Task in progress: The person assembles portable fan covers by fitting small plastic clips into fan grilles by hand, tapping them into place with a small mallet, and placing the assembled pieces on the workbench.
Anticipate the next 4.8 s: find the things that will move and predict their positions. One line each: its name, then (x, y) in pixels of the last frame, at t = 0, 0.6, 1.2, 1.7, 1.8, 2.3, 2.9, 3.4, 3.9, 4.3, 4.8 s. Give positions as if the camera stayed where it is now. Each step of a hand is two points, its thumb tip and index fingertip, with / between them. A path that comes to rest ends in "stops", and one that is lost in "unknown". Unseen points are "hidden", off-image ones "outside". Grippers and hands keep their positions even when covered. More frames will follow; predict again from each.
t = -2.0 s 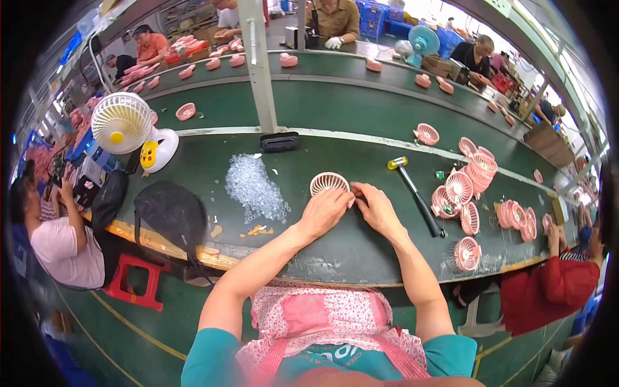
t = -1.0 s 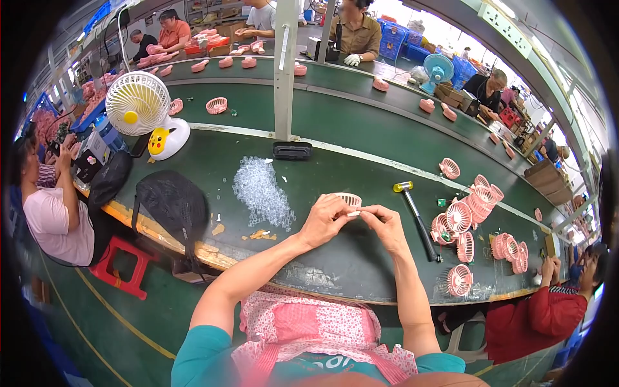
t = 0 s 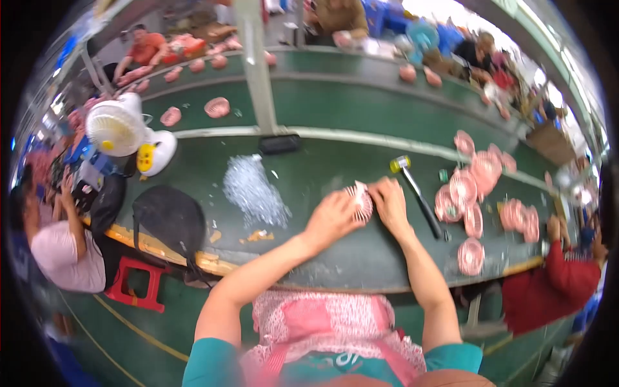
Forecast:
yellow-headed mallet: (416, 193) (417, 187) (394, 183) (415, 193) stops
pink fan grille: (356, 204) (355, 206) (351, 206) (347, 208) (346, 209) (344, 210) (337, 212) (339, 213) (332, 216) (332, 209) (347, 199)
left hand: (360, 223)/(359, 205) (355, 223)/(356, 206) (343, 202)/(343, 191) (269, 186)/(269, 185) (269, 185)/(269, 185) (300, 180)/(297, 174) (319, 182)/(323, 175) (328, 189)/(331, 180) (337, 186)/(339, 181) (331, 187)/(334, 184) (330, 187)/(331, 183)
right hand: (370, 190)/(369, 191) (417, 191)/(415, 177) (397, 188)/(397, 178) (360, 187)/(357, 184) (358, 189)/(357, 186) (358, 185)/(356, 181) (345, 191)/(345, 183) (346, 191)/(347, 184) (347, 191)/(346, 183) (352, 191)/(354, 185) (349, 191)/(353, 187)

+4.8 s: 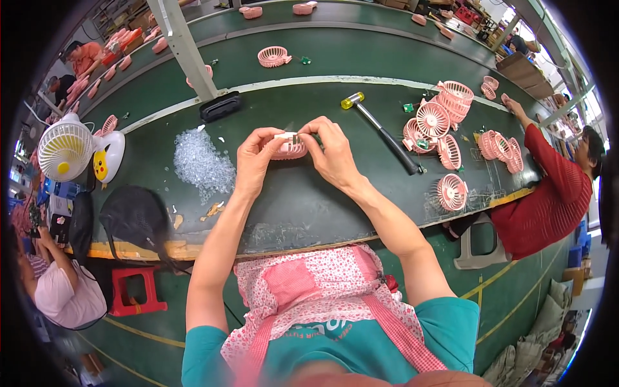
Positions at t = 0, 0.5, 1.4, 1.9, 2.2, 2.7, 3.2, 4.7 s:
yellow-headed mallet: (380, 131) (380, 131) (380, 131) (380, 131) (380, 131) (380, 131) (380, 131) (361, 128)
pink fan grille: (288, 148) (293, 136) (174, 79) stops
pink fan grille: (202, 74) (202, 74) (310, 55) (265, 136) (266, 146) (265, 144) (268, 143) (310, 157)
left hand: (281, 139)/(282, 134) (291, 138)/(286, 123) (310, 145)/(303, 128) (304, 152)/(305, 134) (306, 155)/(307, 149) (307, 150)/(304, 145) (300, 148)/(296, 145) (318, 169)/(314, 153)
right hand: (303, 138)/(305, 134) (307, 130)/(309, 126) (320, 65)/(322, 60) (306, 148)/(303, 129) (310, 151)/(310, 121) (321, 139)/(323, 140) (309, 148)/(305, 139) (354, 129)/(350, 113)

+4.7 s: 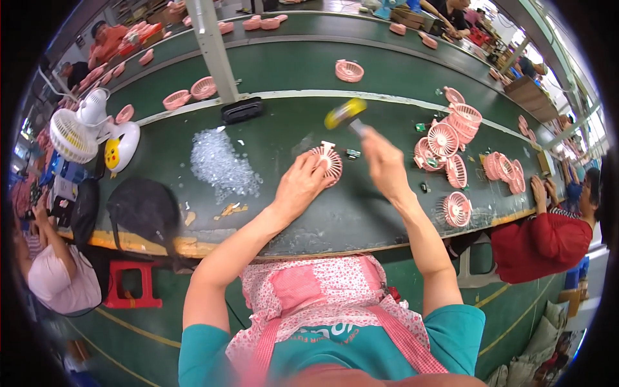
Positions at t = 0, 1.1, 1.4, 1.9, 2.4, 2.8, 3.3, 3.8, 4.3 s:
yellow-headed mallet: (372, 142) (387, 147) stops
pink fan grille: (324, 166) (313, 171) (308, 169) (318, 169) (322, 167) (323, 156) (328, 150) (432, 73) (432, 73)
pink fan grille: (203, 88) (203, 88) (203, 88) (203, 88) (203, 88) (203, 88) (203, 88) (203, 88) (296, 72)
left hand: (329, 179)/(326, 164) (290, 145)/(288, 143) (282, 140)/(288, 136) (297, 148)/(300, 142) (306, 156)/(306, 147) (297, 153)/(298, 146) (304, 156)/(302, 146) (303, 157)/(297, 136) (308, 156)/(308, 133)
right hand: (366, 143)/(363, 127) (330, 144)/(329, 141) (309, 149)/(309, 141) (315, 149)/(316, 144) (315, 153)/(316, 146) (315, 155)/(320, 148) (316, 154)/(318, 149) (326, 88)/(326, 71) (324, 102)/(328, 93)

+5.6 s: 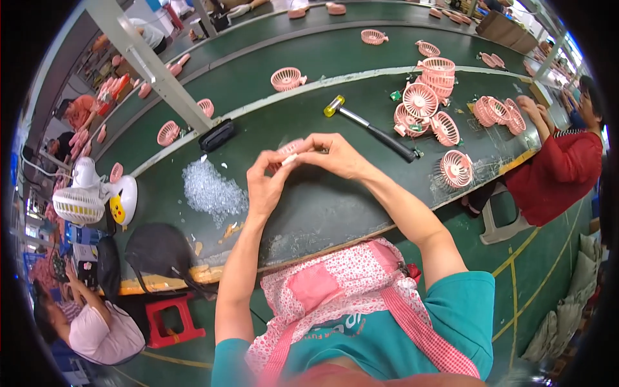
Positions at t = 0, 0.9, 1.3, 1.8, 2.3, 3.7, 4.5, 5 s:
yellow-headed mallet: (369, 128) (344, 113) (344, 128) (353, 135) stops
pink fan grille: (290, 152) (302, 159) (304, 160) (302, 161) (294, 176) (290, 172) (293, 160) (230, 101)
left hand: (292, 163)/(287, 158) (307, 173)/(302, 160) (268, 159)/(265, 153) (235, 179)/(233, 179) (267, 154)/(269, 148) (275, 155)/(275, 150) (284, 153)/(277, 144) (288, 151)/(276, 139)
right hand: (299, 157)/(294, 155) (348, 125)/(342, 111) (352, 129)/(349, 119) (316, 141)/(315, 136) (299, 151)/(296, 144) (297, 152)/(297, 146) (297, 146)/(298, 141) (272, 87)/(269, 74)

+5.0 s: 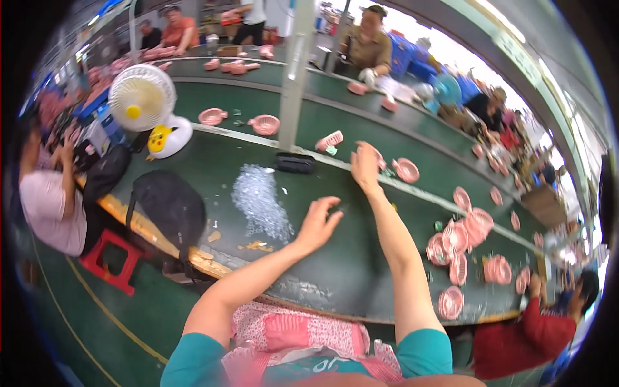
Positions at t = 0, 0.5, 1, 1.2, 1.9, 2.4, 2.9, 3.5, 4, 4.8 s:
yellow-headed mallet: (409, 240) (409, 240) (409, 240) (409, 240) (409, 240) (409, 240) (406, 235) (394, 224) (412, 235) (412, 235)
pink fan grille: (375, 158) (366, 151) (343, 207) (340, 213) (343, 211) (355, 233) (352, 233) (344, 233) (345, 236) (340, 242)
left hand: (340, 216)/(337, 200) (345, 225)/(342, 192) (339, 229)/(346, 220) (340, 233)/(344, 227) (342, 226)/(340, 224) (351, 226)/(348, 213) (346, 247)/(350, 231) (334, 223)/(335, 214) (279, 198)/(278, 198) (332, 212)/(336, 208)
right hand: (353, 155)/(358, 144) (365, 170)/(365, 167) (347, 235)/(352, 222) (351, 233)/(352, 229) (353, 227)/(349, 222) (368, 218)/(367, 216) (395, 232)/(402, 220) (392, 227)/(393, 220) (361, 225)/(361, 221) (349, 226)/(350, 218)

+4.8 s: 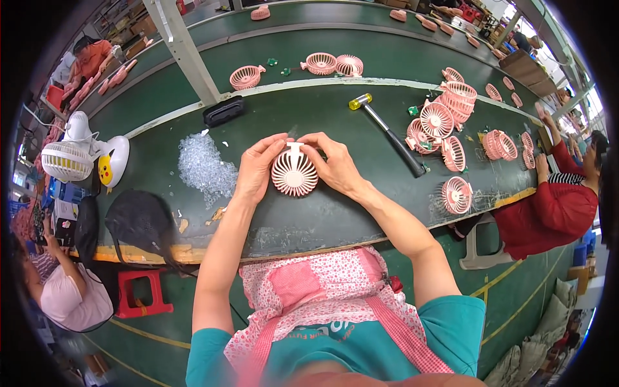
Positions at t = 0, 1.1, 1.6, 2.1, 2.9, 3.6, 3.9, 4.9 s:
pink fan grille: (295, 172) (293, 155) (295, 151) (293, 93) (283, 56) stops
pink fan grille: (246, 76) (246, 76) (246, 76) (246, 76) (304, 99) (274, 141) (269, 142) (300, 153)
left hand: (280, 142)/(285, 135) (288, 151)/(288, 143) (291, 152)/(290, 145) (285, 138)/(275, 118) (312, 154)/(294, 116) (302, 156)/(303, 149) (298, 155)/(297, 145) (308, 157)/(303, 155)
right hand: (303, 150)/(302, 140) (306, 150)/(307, 142) (305, 153)/(305, 146) (305, 91)/(307, 87) (311, 113)/(310, 106) (316, 154)/(311, 146) (307, 157)/(307, 155) (315, 155)/(315, 150)

